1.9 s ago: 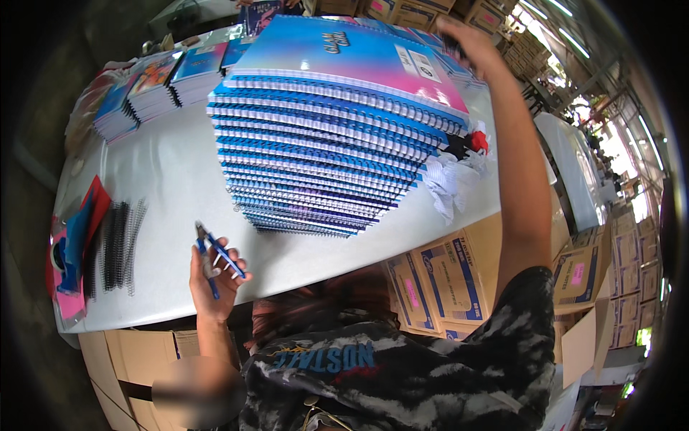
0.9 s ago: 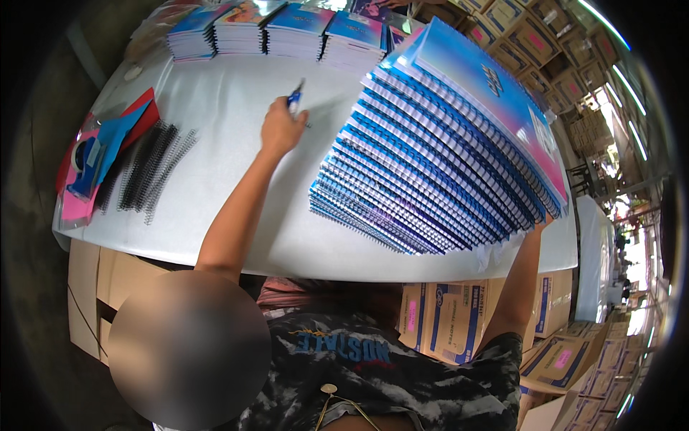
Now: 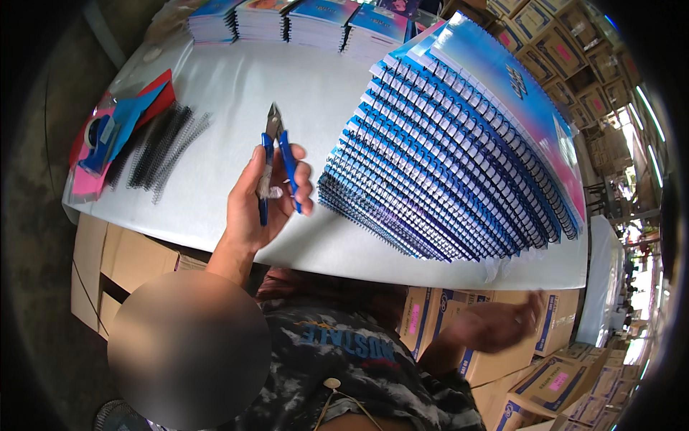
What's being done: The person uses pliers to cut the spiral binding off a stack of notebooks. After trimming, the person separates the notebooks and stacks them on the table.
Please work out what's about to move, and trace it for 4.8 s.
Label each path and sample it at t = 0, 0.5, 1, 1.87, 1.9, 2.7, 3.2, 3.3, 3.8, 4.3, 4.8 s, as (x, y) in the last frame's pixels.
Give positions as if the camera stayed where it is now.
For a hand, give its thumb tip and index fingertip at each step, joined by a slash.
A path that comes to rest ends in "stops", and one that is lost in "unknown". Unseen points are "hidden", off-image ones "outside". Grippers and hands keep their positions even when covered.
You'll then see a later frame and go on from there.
blue-handled cutting pliers: (277, 154) (289, 169) (332, 199) (341, 173) (340, 174) (323, 200) (322, 207) (328, 193) (323, 188) (322, 189) (335, 193)
left hand: (254, 145)/(302, 151) (252, 158)/(336, 162) (299, 184)/(373, 205) (337, 187)/(351, 184) (325, 182)/(358, 189) (305, 183)/(354, 207) (304, 189)/(355, 216) (326, 200)/(333, 198) (318, 197)/(326, 195) (322, 199)/(318, 198) (290, 161)/(375, 201)
right hand: (480, 318)/(517, 296) (418, 182)/(471, 73) (417, 180)/(475, 74) (429, 183)/(469, 83) (432, 182)/(468, 86) (424, 188)/(453, 80) (431, 192)/(446, 80) (432, 191)/(446, 81) (432, 191)/(448, 84) (427, 185)/(446, 79) (412, 163)/(452, 69)

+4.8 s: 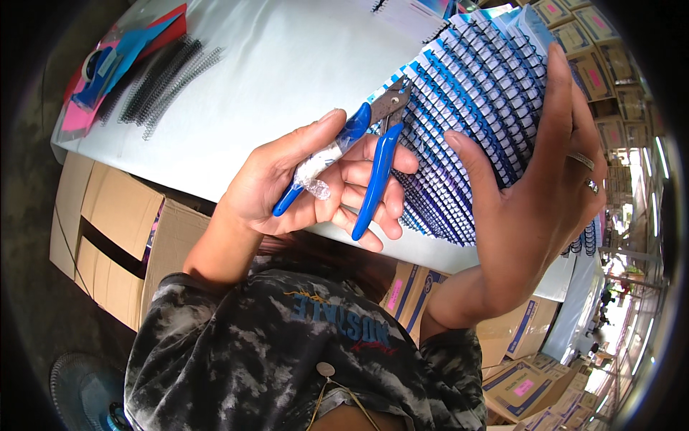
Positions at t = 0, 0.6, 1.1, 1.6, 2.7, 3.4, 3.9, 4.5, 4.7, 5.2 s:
blue-handled cutting pliers: (364, 145) (367, 145) (368, 129) (376, 121) (388, 113) (395, 98) (440, 118) (390, 149) (318, 155) (339, 166)
left hand: (319, 99)/(406, 164) (330, 107)/(409, 166) (338, 88)/(394, 146) (337, 68)/(428, 145) (335, 49)/(438, 129) (364, 43)/(445, 124) (398, 46)/(477, 150) (364, 118)/(421, 162) (293, 135)/(352, 163) (315, 149)/(371, 179)
right hand: (458, 132)/(541, 51) (457, 118)/(526, 33) (463, 121)/(536, 42) (477, 110)/(531, 32) (500, 97)/(563, 44) (526, 92)/(598, 58) (543, 95)/(551, 95) (540, 116)/(563, 100) (545, 217)/(618, 227) (432, 216)/(475, 207)

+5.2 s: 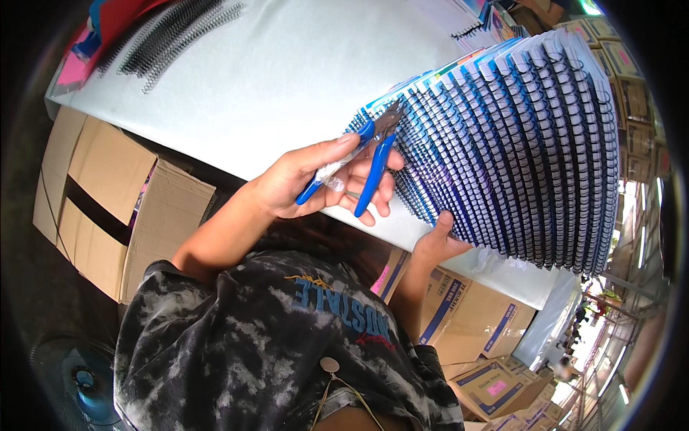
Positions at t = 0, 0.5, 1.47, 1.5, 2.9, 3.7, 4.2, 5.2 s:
blue-handled cutting pliers: (368, 145) (365, 146) (366, 145) (365, 145) (352, 154) (346, 153) (346, 150) (352, 134)
left hand: (347, 123)/(397, 164) (354, 123)/(393, 162) (351, 124)/(390, 165) (350, 122)/(390, 165) (340, 125)/(377, 169) (338, 126)/(373, 166) (337, 128)/(370, 162) (353, 142)/(350, 150)
right hand: (444, 211)/(484, 207) (449, 213)/(486, 207) (454, 218)/(489, 213) (454, 218)/(489, 213) (436, 200)/(490, 205) (433, 199)/(491, 204) (427, 203)/(493, 216) (538, 412)/(564, 393)

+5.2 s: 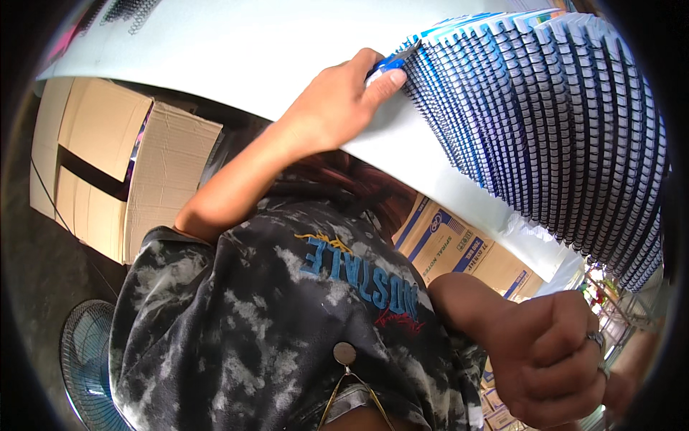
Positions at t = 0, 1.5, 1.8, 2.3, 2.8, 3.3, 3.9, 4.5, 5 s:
blue-handled cutting pliers: (390, 64) (377, 87) (368, 86) (360, 86) (358, 88) (356, 88) (354, 86) (353, 90) (360, 70)
left hand: (392, 73)/(384, 82) (376, 67)/(387, 94) (368, 63)/(380, 92) (365, 60)/(378, 96) (352, 57)/(380, 97) (358, 67)/(354, 92) (355, 69)/(346, 91) (350, 60)/(370, 100) (360, 73)/(327, 85)

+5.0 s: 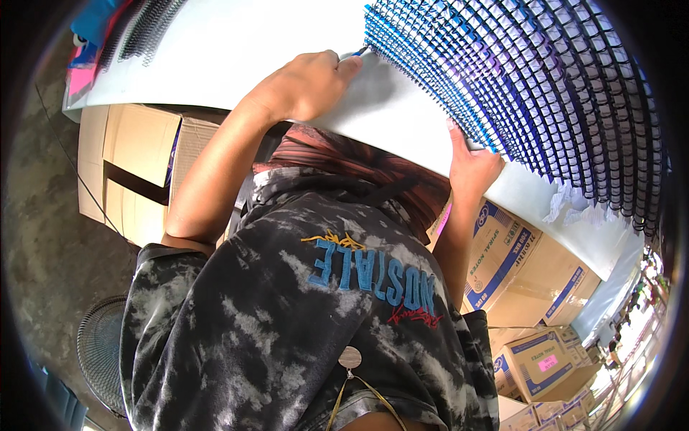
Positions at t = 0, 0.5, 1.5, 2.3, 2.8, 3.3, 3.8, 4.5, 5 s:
blue-handled cutting pliers: (355, 54) (333, 73) (327, 72) (241, 7) (207, 13) stops
tall stack of spiral notebooks: (527, 92) (527, 92) (527, 92) (527, 92) (584, 69) (569, 70) outside outside outside
left hand: (356, 57)/(332, 76) (331, 46)/(357, 85) (323, 43)/(352, 82) (246, 21)/(228, 1) (413, 125)/(369, 44) (425, 113)/(376, 44) outside unknown
right hand: (451, 122)/(473, 119) (452, 121)/(471, 118) (449, 120)/(465, 119) (459, 141)/(477, 129) (520, 138)/(536, 132) (508, 141)/(528, 135) (388, 56)/(430, 42) unknown

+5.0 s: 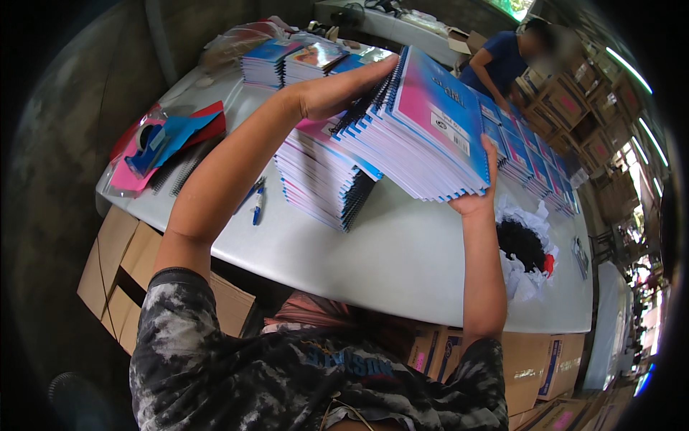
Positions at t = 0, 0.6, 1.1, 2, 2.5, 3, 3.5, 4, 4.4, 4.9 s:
smaller batch of spiral notebooks: (420, 129) (470, 242) (404, 308) (400, 320) (402, 314) (399, 316) (391, 326) (401, 311) (399, 302) (434, 238)
pink and blue spiral notebook: hidden (349, 124) (349, 124) (349, 124) (297, 87) (286, 63) (436, 257) (413, 261) (412, 252) (418, 278)
left hand: (403, 59)/(403, 75) (430, 276)/(427, 168) (371, 292)/(378, 250) (347, 289)/(379, 245) (264, 77)/(269, 86) (260, 52)/(236, 37) (433, 265)/(432, 252) (352, 313)/(399, 249) (368, 294)/(384, 237) (390, 276)/(389, 211)
right hand: (489, 136)/(453, 125) (464, 310)/(469, 269) (426, 316)/(448, 290) (428, 315)/(442, 294) (452, 298)/(437, 288) (440, 304)/(437, 287) (414, 329)/(444, 285) (404, 333)/(444, 290) (424, 308)/(438, 273) (423, 295)/(436, 262)

